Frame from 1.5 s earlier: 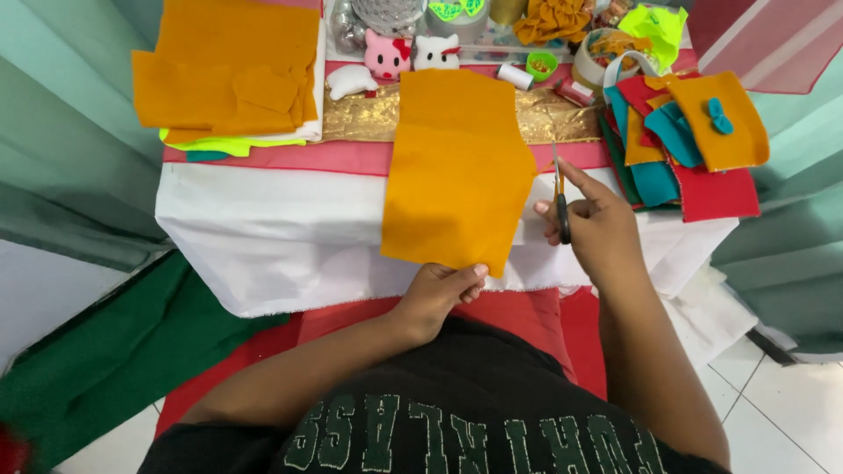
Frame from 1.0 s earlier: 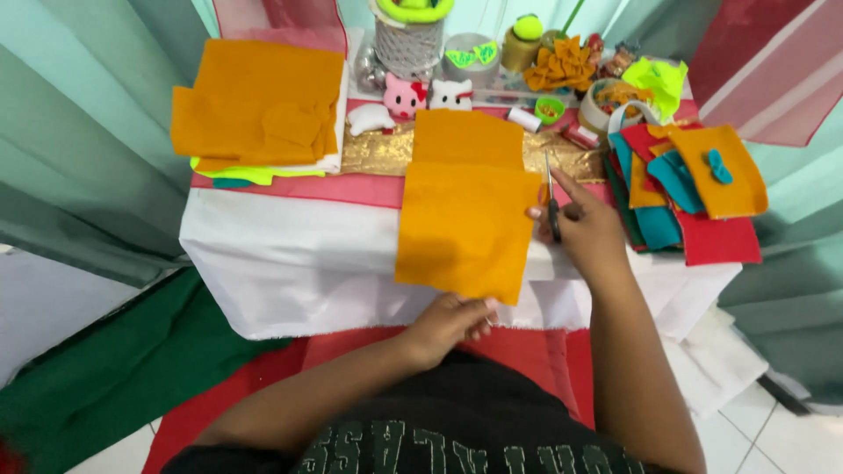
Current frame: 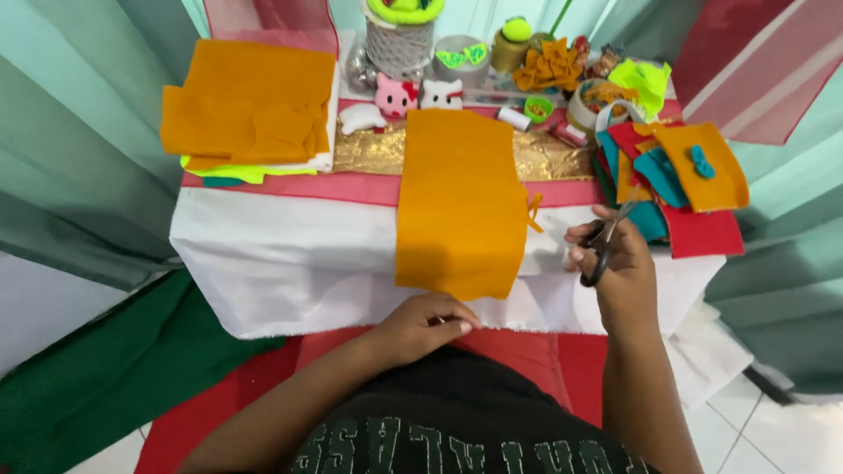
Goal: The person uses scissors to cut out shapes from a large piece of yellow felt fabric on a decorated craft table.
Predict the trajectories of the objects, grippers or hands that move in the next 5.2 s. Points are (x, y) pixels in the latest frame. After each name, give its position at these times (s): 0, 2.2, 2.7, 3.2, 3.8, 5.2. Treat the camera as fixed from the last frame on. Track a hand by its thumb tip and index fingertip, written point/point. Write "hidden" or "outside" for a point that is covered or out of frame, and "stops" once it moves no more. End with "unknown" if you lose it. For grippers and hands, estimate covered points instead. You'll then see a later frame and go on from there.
large yellow felt piece: (461, 205) (461, 205) (467, 208) (469, 204) (459, 211) (463, 224)
black-handled scissors: (605, 241) hidden hidden hidden (599, 296) (541, 325)
left hand: (469, 327)/(478, 328) (430, 287)/(451, 295) (430, 293)/(443, 297) (413, 308)/(447, 283) (420, 266)/(416, 230) (500, 314)/(501, 330)

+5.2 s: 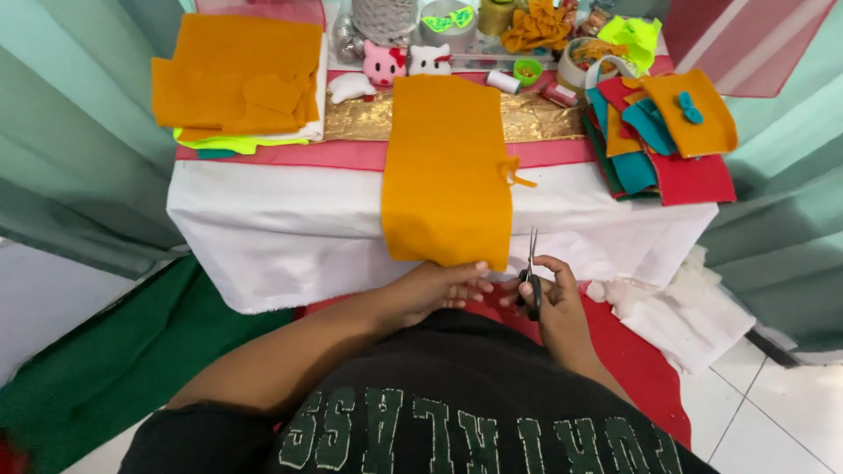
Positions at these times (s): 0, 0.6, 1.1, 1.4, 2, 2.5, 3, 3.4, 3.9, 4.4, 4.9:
black-handled scissors: (531, 275) (514, 268) (517, 264) (513, 261) (512, 260) (515, 259) (517, 254) (518, 247) (516, 248) (520, 239) (516, 237)
left hand: (488, 264)/(492, 283) (493, 273)/(490, 293) (501, 277)/(493, 295) (504, 278)/(493, 296) (505, 278)/(495, 296) (503, 279)/(493, 296) (500, 283)/(491, 299) (499, 287)/(493, 300) (498, 286)/(494, 301) (498, 292)/(494, 305) (495, 295)/(491, 309)
right hand: (523, 286)/(531, 262) (505, 272)/(510, 258) (507, 261)/(513, 251) (501, 262)/(511, 250) (499, 262)/(512, 250) (502, 260)/(515, 250) (505, 255)/(516, 243) (504, 246)/(516, 236) (504, 249)/(516, 239) (506, 234)/(516, 230) (500, 235)/(513, 230)

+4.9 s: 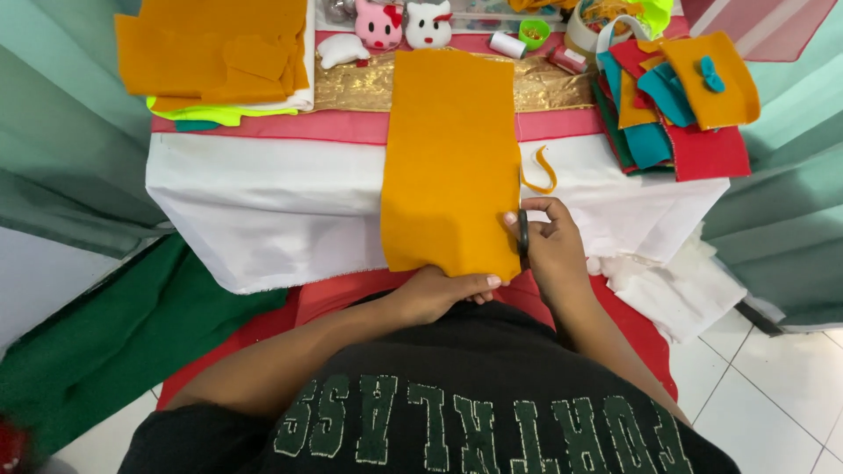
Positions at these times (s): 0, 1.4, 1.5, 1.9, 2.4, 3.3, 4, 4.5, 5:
large yellow felt piece: (452, 163) (459, 127) (459, 127) (456, 154) (450, 117) (409, 86) (401, 83) (394, 80) (388, 81)
black-handled scissors: (522, 220) (531, 207) (527, 203) (529, 209) (535, 178) (511, 143) (570, 103) (503, 142) (487, 142)
left hand: (499, 280)/(494, 293) (478, 307)/(467, 306) (500, 244)/(491, 252) (493, 99)/(496, 65) (471, 31)/(466, 27) outside outside outside outside
right hand: (506, 218)/(518, 212) (518, 210)/(529, 200) (522, 216)/(528, 200) (519, 226)/(529, 206) (524, 193)/(538, 177) (505, 152)/(503, 140) (554, 112)/(566, 84) (503, 163)/(486, 131) (484, 160)/(467, 128)

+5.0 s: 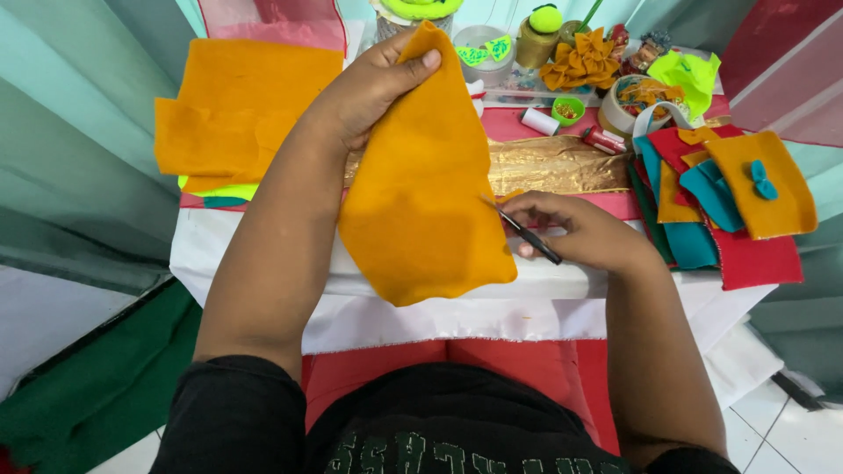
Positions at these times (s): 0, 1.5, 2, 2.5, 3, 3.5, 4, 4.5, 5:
black-handled scissors: (522, 230) (507, 223) (499, 223) (498, 224) (497, 221) (498, 218) (497, 211) (497, 210) (523, 217)
left hand: (438, 57)/(447, 45) (443, 104)/(449, 85) (443, 106)/(450, 86) (443, 106)/(449, 85) (439, 102)/(445, 83) stops
right hand: (518, 251)/(501, 213) (499, 239)/(497, 210) (485, 233)/(488, 206) (484, 237)/(488, 207) (483, 234)/(488, 203) (485, 233)/(491, 204) (483, 222)/(488, 197) (484, 226)/(492, 195) (511, 229)/(513, 207)

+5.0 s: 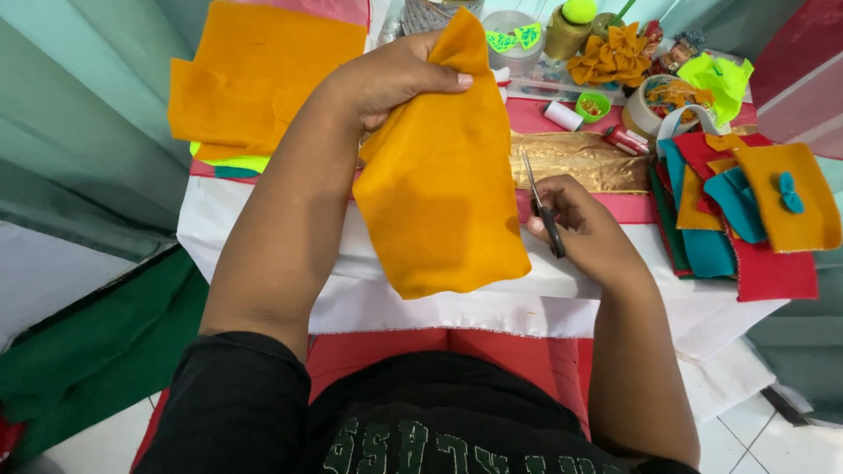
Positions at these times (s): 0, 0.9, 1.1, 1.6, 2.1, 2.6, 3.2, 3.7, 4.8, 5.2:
black-handled scissors: (543, 211) (520, 209) (517, 210) (517, 208) (524, 211) (522, 198) (517, 188) (518, 189) (524, 194) (517, 170)
left hand: (469, 84)/(476, 64) (471, 84)/(477, 61) (469, 83)/(477, 61) (470, 81)/(475, 61) (469, 79)/(475, 58) (473, 87)/(480, 68) (474, 88)/(483, 67) (465, 61)/(472, 43) (464, 67)/(472, 50) (467, 71)/(477, 54)
right hand: (529, 222)/(533, 200) (502, 233)/(518, 202) (499, 230)/(516, 200) (498, 230)/(515, 198) (514, 230)/(518, 198) (512, 211)/(510, 183) (503, 201)/(507, 169) (504, 204)/(509, 173) (514, 207)/(513, 176) (506, 186)/(509, 152)

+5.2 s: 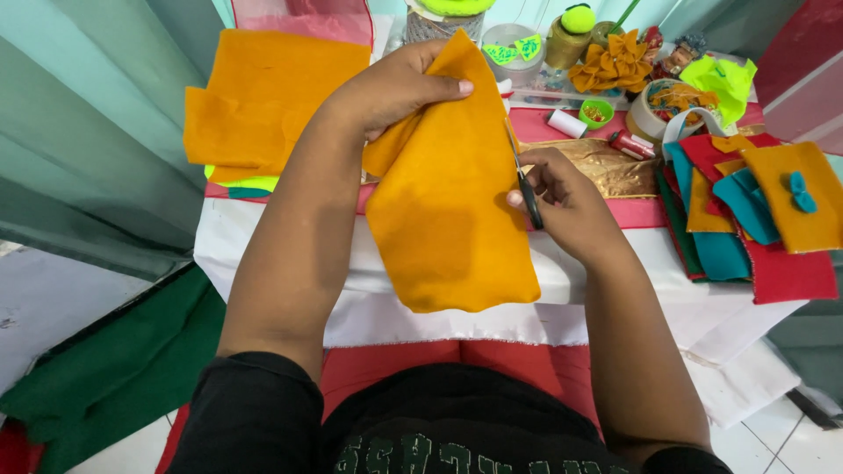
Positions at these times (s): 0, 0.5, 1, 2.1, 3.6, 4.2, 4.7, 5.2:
black-handled scissors: (523, 182) (523, 182) (524, 183) (524, 184) (509, 181) (509, 181) (514, 184) (513, 163)
left hand: (470, 89)/(479, 71) (468, 84)/(476, 71) (468, 87)/(478, 76) (476, 102)/(488, 90) (451, 57)/(461, 61) (451, 58)/(463, 63) (457, 64)/(455, 72) (456, 62)/(452, 75)
right hand: (513, 198)/(514, 164) (511, 199)/(515, 165) (513, 201)/(514, 170) (513, 200)/(515, 167) (495, 199)/(504, 169) (495, 200)/(502, 170) (502, 194)/(504, 168) (502, 178)/(504, 150)

